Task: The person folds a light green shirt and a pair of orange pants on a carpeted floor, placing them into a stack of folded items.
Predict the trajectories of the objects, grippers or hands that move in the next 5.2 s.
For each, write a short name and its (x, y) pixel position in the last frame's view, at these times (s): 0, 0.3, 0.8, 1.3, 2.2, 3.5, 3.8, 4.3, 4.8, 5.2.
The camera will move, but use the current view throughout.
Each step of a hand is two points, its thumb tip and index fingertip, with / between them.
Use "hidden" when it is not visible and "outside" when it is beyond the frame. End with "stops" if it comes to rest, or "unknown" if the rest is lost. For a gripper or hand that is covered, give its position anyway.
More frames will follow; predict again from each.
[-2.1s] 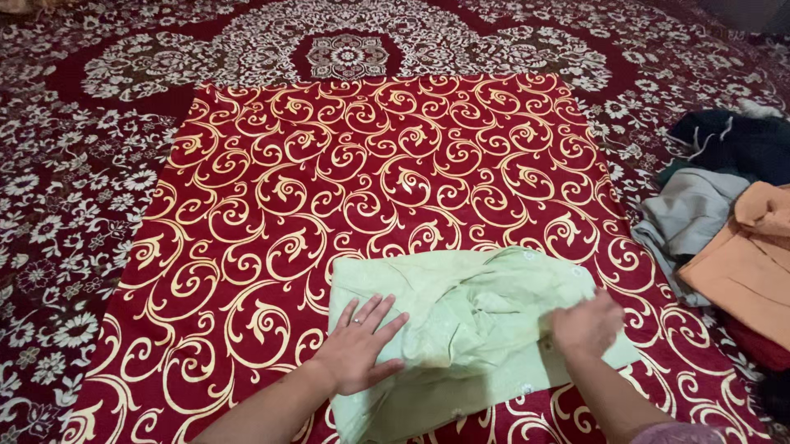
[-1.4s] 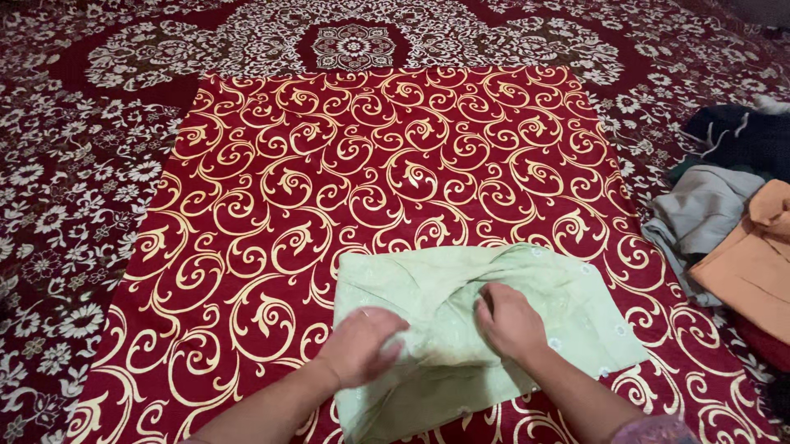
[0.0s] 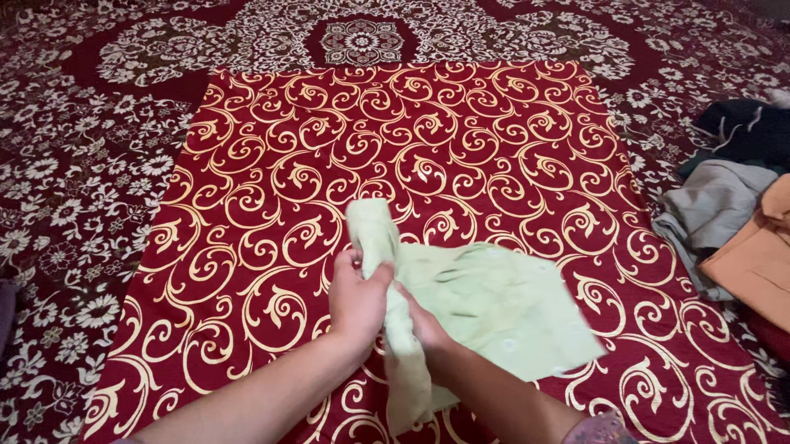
light green shirt: (451, 308) (454, 320) (469, 324) (481, 323) (452, 233) (412, 284) (323, 268) outside hidden hidden
left hand: (389, 266)/(372, 256) (457, 288)/(440, 264) (430, 314)/(447, 281) (432, 310)/(403, 278) (360, 245)/(384, 253) (361, 285)/(353, 267) (260, 261)/(253, 243) outside unknown
right hand: (402, 290)/(383, 296) (452, 291)/(433, 283) (496, 301)/(489, 281) (530, 307)/(539, 305) (477, 274)/(456, 263) (467, 291)/(467, 277) (396, 256)/(400, 240) (38, 259)/(56, 218) unknown

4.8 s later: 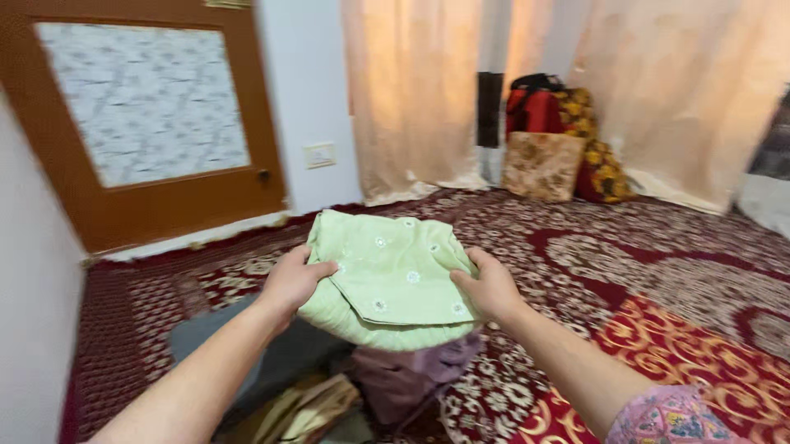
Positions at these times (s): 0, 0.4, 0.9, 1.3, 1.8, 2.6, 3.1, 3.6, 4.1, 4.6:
light green shirt: (389, 279) (285, 256) (271, 308) (268, 310) (257, 302) (252, 313) (248, 338) (248, 338) hidden hidden
left hand: (337, 266)/(340, 259) (233, 264)/(223, 255) (216, 326)/(203, 331) (204, 330)/(196, 326) (208, 310)/(195, 297) (270, 319)/(241, 298) (307, 302)/(272, 270) (541, 315)/(519, 252) outside unknown
right hand: (453, 275)/(457, 262) (361, 243)/(366, 228) (338, 305)/(349, 287) (340, 298)/(345, 273) (344, 296)/(337, 277) (340, 344)/(332, 299) (385, 328)/(377, 282) (576, 320)/(578, 262) outside unknown

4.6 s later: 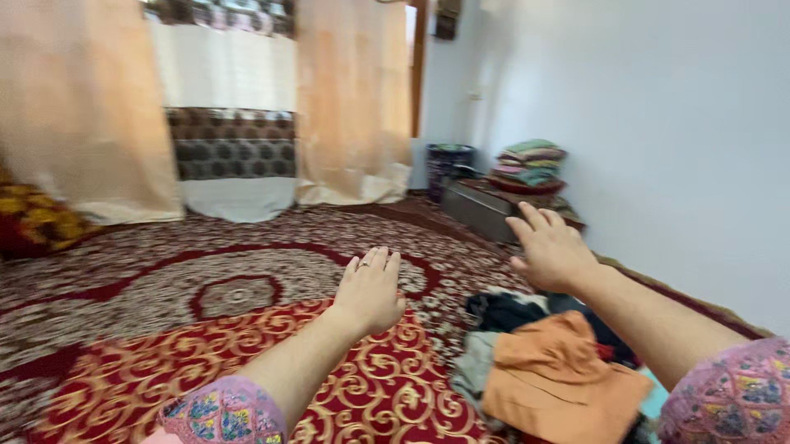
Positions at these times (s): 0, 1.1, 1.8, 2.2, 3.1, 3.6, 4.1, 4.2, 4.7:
orange pants: (562, 380) (562, 380) (585, 368) (558, 323) (311, 386) (322, 384) (295, 406) (287, 404) (278, 415)
left hand: (400, 300)/(391, 251) (472, 358)/(468, 330) (462, 364)/(460, 341) (454, 344)/(449, 319) (256, 341)/(267, 334) (257, 316)/(278, 313) (282, 296)/(298, 289) (262, 293)/(277, 281) (183, 294)/(198, 282)
right hand: (513, 263)/(511, 218) (580, 352)/(588, 324) (594, 343)/(602, 349) (557, 255)/(554, 255) (345, 282)/(337, 289) (345, 309)/(337, 312) (329, 410)/(314, 385) (329, 430)/(310, 411) (321, 408)/(321, 410)

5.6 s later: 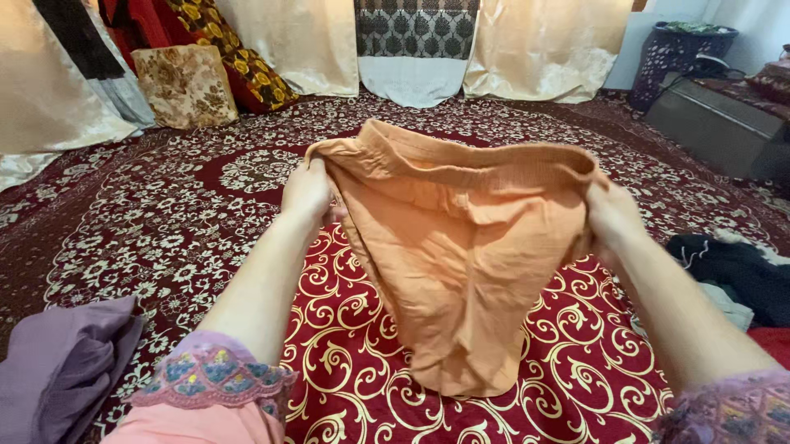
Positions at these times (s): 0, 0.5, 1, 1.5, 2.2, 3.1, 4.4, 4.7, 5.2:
orange pants: (457, 247) (439, 188) (492, 274) (609, 156) (429, 309) (436, 309) (430, 329) (432, 338) (426, 339)
left hand: (314, 161)/(327, 175) (259, 108)/(249, 87) (404, 149)/(413, 149) (447, 46)/(458, 44) (343, 320)/(341, 315) (368, 342)/(363, 331) (293, 368)/(295, 365) (285, 387)/(288, 383) (322, 328)/(322, 318)
right hand: (584, 181)/(568, 178) (635, 149)/(624, 139) (678, 198)/(661, 192) (746, 128)/(739, 113) (482, 372)/(478, 354) (584, 413)/(567, 379) (643, 412)/(633, 404) (641, 418)/(642, 423) (537, 357)/(542, 334)

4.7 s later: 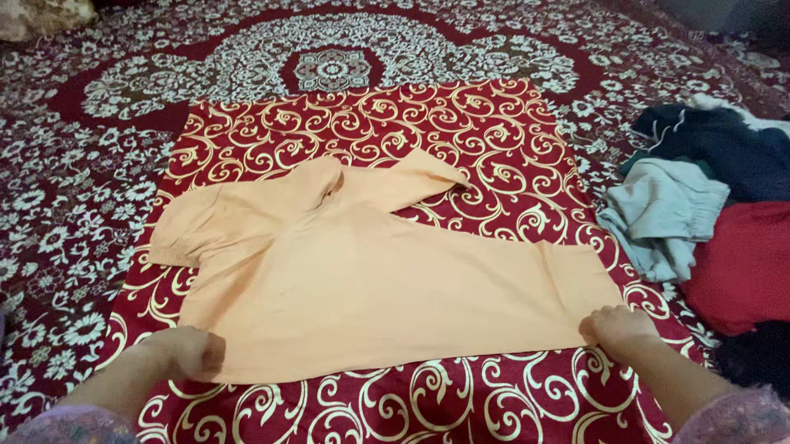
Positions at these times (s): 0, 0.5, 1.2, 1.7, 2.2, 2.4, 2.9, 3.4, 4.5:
orange pants: (370, 281) (365, 280) (348, 271) (355, 277) (360, 275) (359, 273) (359, 268) (399, 278) (394, 278)
left hand: (198, 366)/(203, 360) (235, 289)/(236, 276) (250, 229)/(220, 210) (214, 233)/(199, 237) (209, 244)/(164, 247) (212, 245)/(166, 250) (216, 222)/(199, 204) (264, 327)/(300, 298) (247, 297)/(246, 274)
right hand: (597, 337)/(598, 339) (489, 284)/(495, 257) (402, 274)/(410, 239) (403, 282)/(412, 243) (405, 276)/(414, 244) (406, 276)/(415, 245) (406, 277)/(413, 245) (392, 269)/(400, 236) (345, 279)/(338, 269)

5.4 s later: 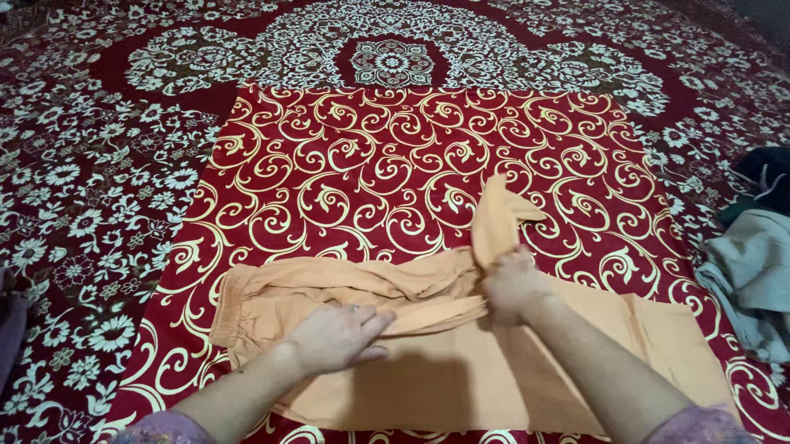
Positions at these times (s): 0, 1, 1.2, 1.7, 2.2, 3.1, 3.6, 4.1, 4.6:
orange pants: (451, 335) (455, 340) (456, 343) (463, 295) (453, 334) (443, 338) (446, 334) (441, 329) (445, 326)
left hand: (375, 346)/(385, 313) (313, 336)/(323, 313) (308, 361)/(325, 334) (258, 171)/(262, 160) (303, 377)/(325, 351) (365, 400)/(370, 392) (415, 263)/(420, 259) (426, 278)/(441, 262) (389, 245)/(376, 240)
right hand: (489, 321)/(489, 302) (612, 354)/(620, 338) (627, 386)/(644, 377) (780, 206)/(767, 210) (695, 367)/(688, 367) (708, 389)/(716, 383) (707, 343)/(714, 344) (688, 355)/(707, 343) (687, 356)/(701, 346)

